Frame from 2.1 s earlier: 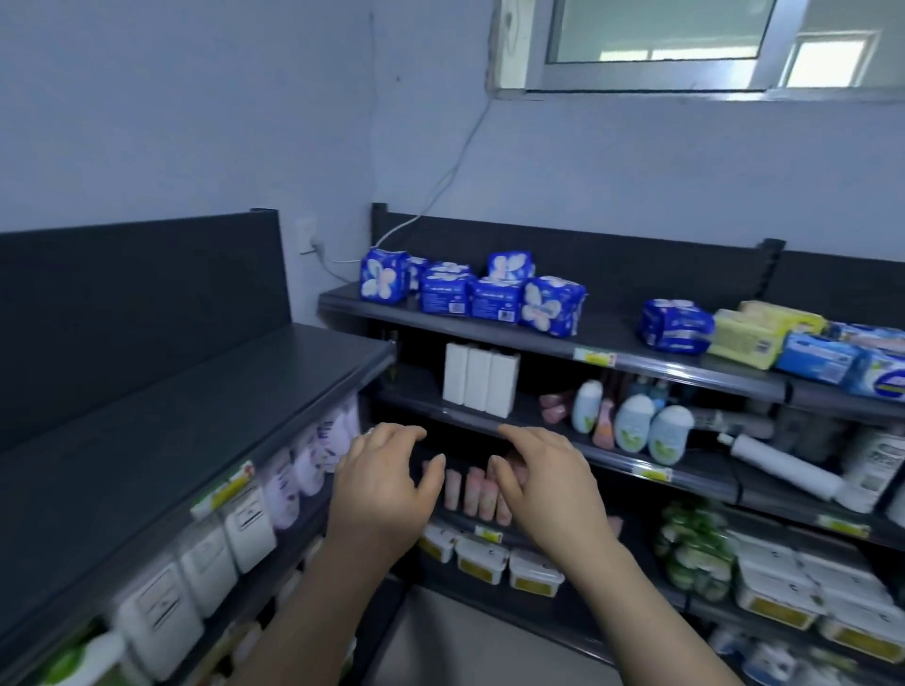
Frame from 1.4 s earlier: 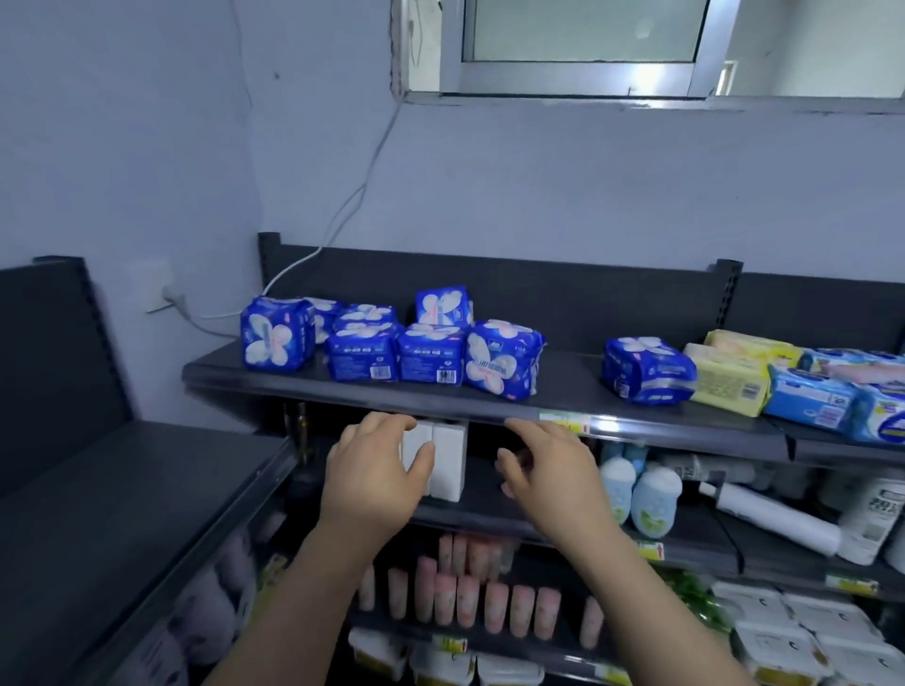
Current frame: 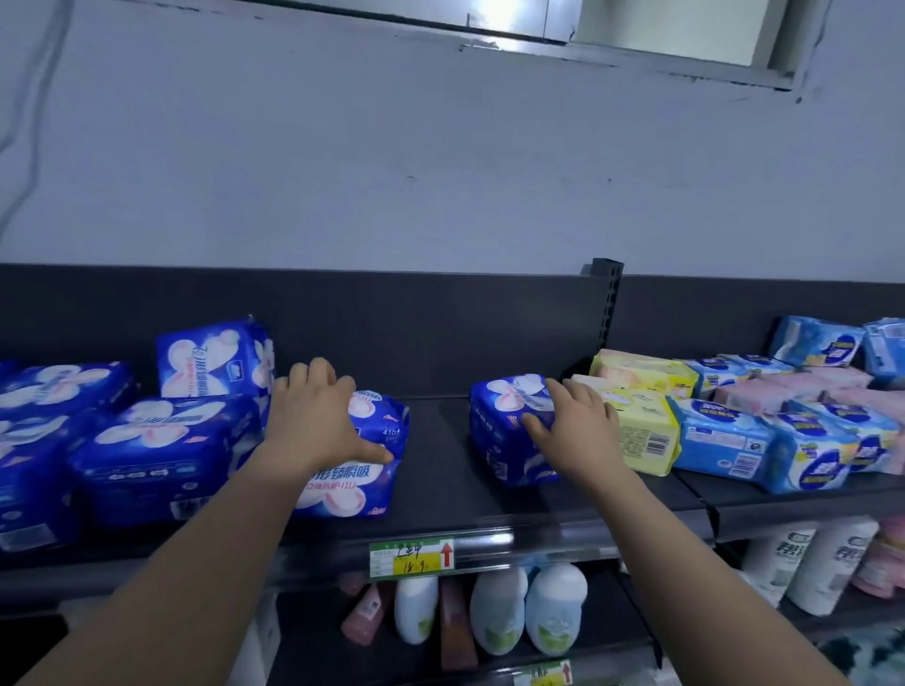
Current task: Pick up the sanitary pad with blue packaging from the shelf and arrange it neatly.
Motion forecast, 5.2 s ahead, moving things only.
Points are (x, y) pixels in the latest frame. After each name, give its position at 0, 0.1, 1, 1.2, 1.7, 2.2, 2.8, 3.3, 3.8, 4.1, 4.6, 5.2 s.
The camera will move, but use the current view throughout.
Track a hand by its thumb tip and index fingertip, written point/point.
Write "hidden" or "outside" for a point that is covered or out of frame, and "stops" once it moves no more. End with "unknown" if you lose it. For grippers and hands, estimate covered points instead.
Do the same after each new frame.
blue sanitary pad pack: (351, 455) (358, 454) (357, 450) (331, 442) outside hidden hidden hidden hidden hidden hidden hidden
blue sanitary pad pack: (518, 429) (518, 429) (479, 434) (464, 428) (250, 453) hidden hidden hidden hidden hidden hidden hidden
left hand: (393, 457)/(353, 395) (400, 456)/(362, 397) (384, 454)/(330, 386) (353, 452)/(276, 384) outside unknown
right hand: (527, 412)/(548, 378) (534, 407)/(555, 377) (474, 460)/(508, 381) (474, 432)/(492, 379) (251, 484)/(271, 394) unknown

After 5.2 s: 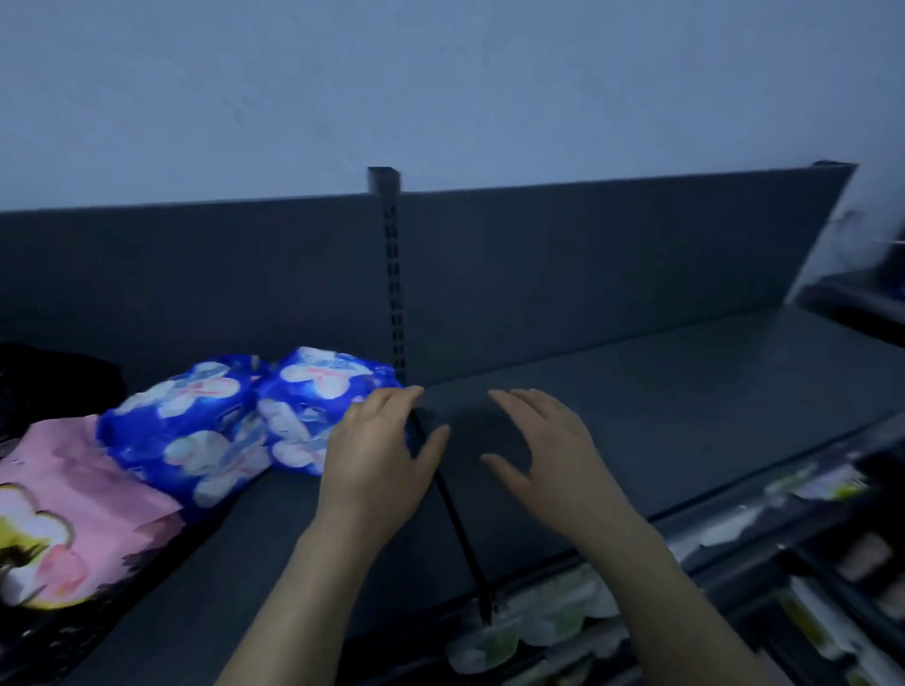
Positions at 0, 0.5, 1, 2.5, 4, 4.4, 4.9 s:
blue sanitary pad pack: outside outside outside outside outside outside (666, 413)
left hand: (443, 427)/(416, 392) (806, 458)/(767, 414) outside outside outside outside outside/(900, 353)
right hand: (481, 447)/(491, 382) (855, 505)/(872, 442) outside outside outside outside outside

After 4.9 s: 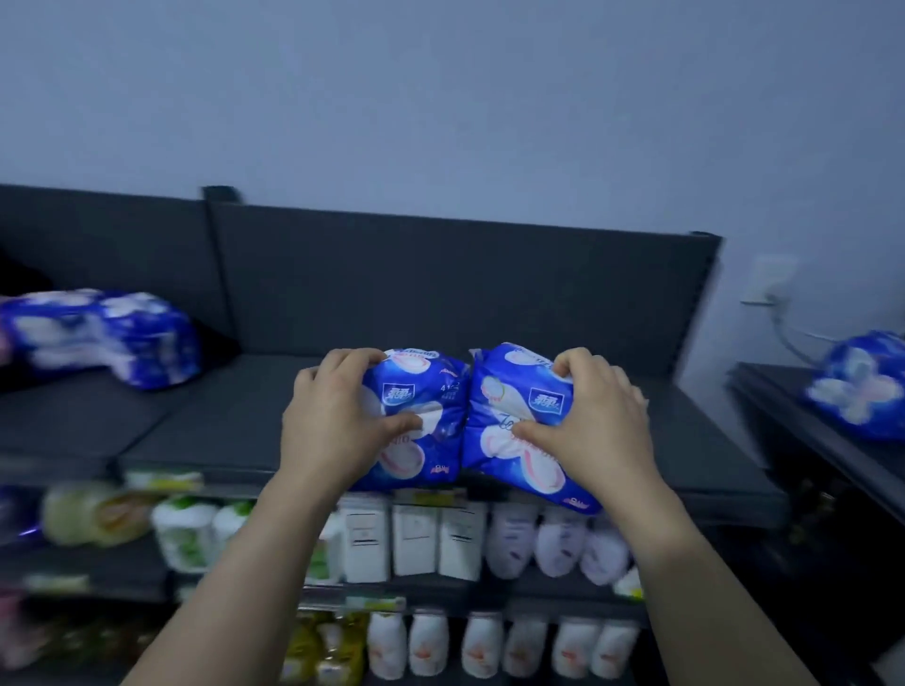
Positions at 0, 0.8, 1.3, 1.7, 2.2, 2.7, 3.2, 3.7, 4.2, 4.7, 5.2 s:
blue sanitary pad pack: (406, 420) outside outside outside outside stops
blue sanitary pad pack: (527, 424) (26, 385) (97, 362) (106, 357) (95, 360) stops
left hand: (424, 415)/(386, 353) outside outside (9, 380)/outside (7, 403)/(35, 385) (186, 509)/(198, 482) (538, 680)/(547, 636) outside/(843, 677) outside outside outside
right hand: (511, 424)/(553, 379) (20, 386)/(62, 339) (88, 381)/(105, 346) (90, 379)/(114, 344) (68, 418)/(104, 387) (212, 554)/(245, 525) outside outside outside outside outside

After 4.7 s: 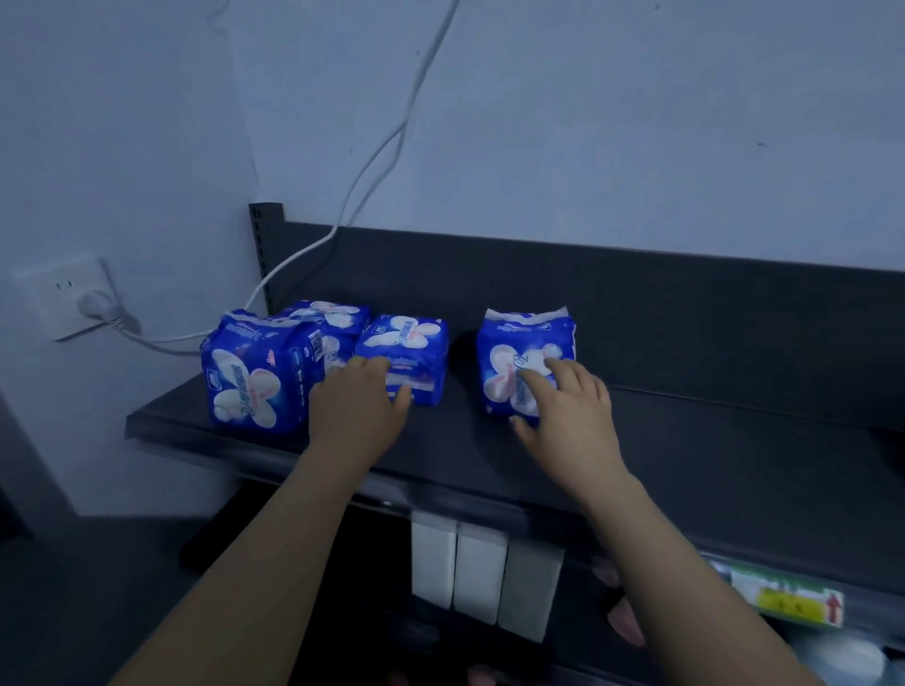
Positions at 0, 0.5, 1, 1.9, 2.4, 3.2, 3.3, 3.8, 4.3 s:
blue sanitary pad pack: (403, 358) (411, 353) (426, 349) (355, 448) outside hidden hidden hidden hidden
blue sanitary pad pack: (525, 362) (519, 366) (522, 369) (511, 452) outside hidden hidden hidden hidden
left hand: (406, 379)/(384, 363) (432, 338)/(369, 329) (446, 354)/(389, 333) (385, 466)/(298, 419) outside unknown
right hand: (519, 429)/(529, 387) (500, 362)/(516, 299) (503, 372)/(521, 314) (492, 473)/(518, 397) outside/(424, 623) unknown

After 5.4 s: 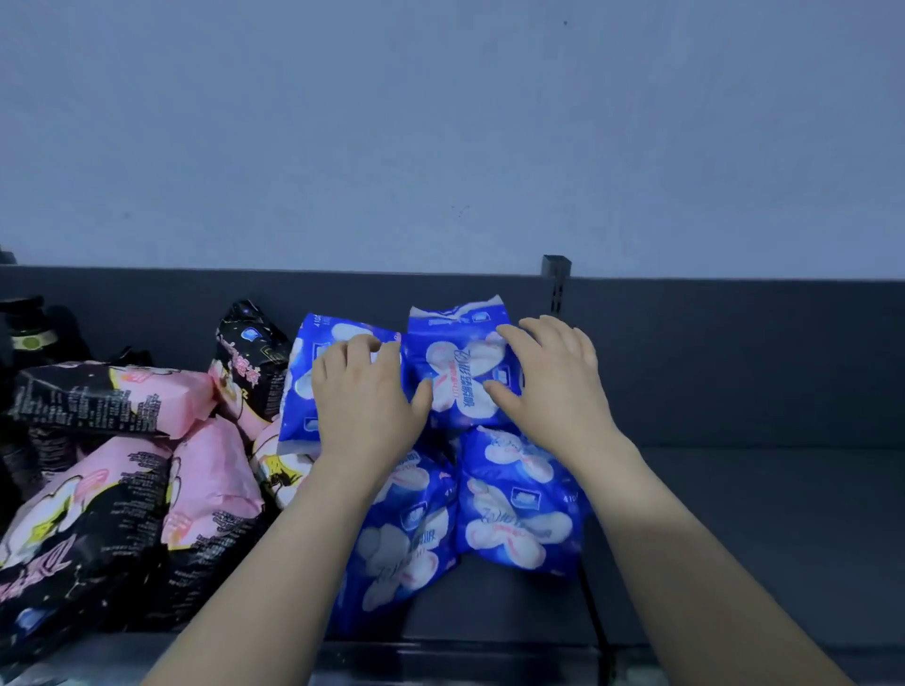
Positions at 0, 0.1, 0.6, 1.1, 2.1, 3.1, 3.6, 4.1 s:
left hand: (423, 384)/(389, 367) (442, 396)/(410, 375) (708, 485)/(667, 432) outside outside outside outside outside
right hand: (489, 380)/(503, 332) (506, 394)/(518, 341) (755, 511)/(779, 454) outside outside outside outside outside

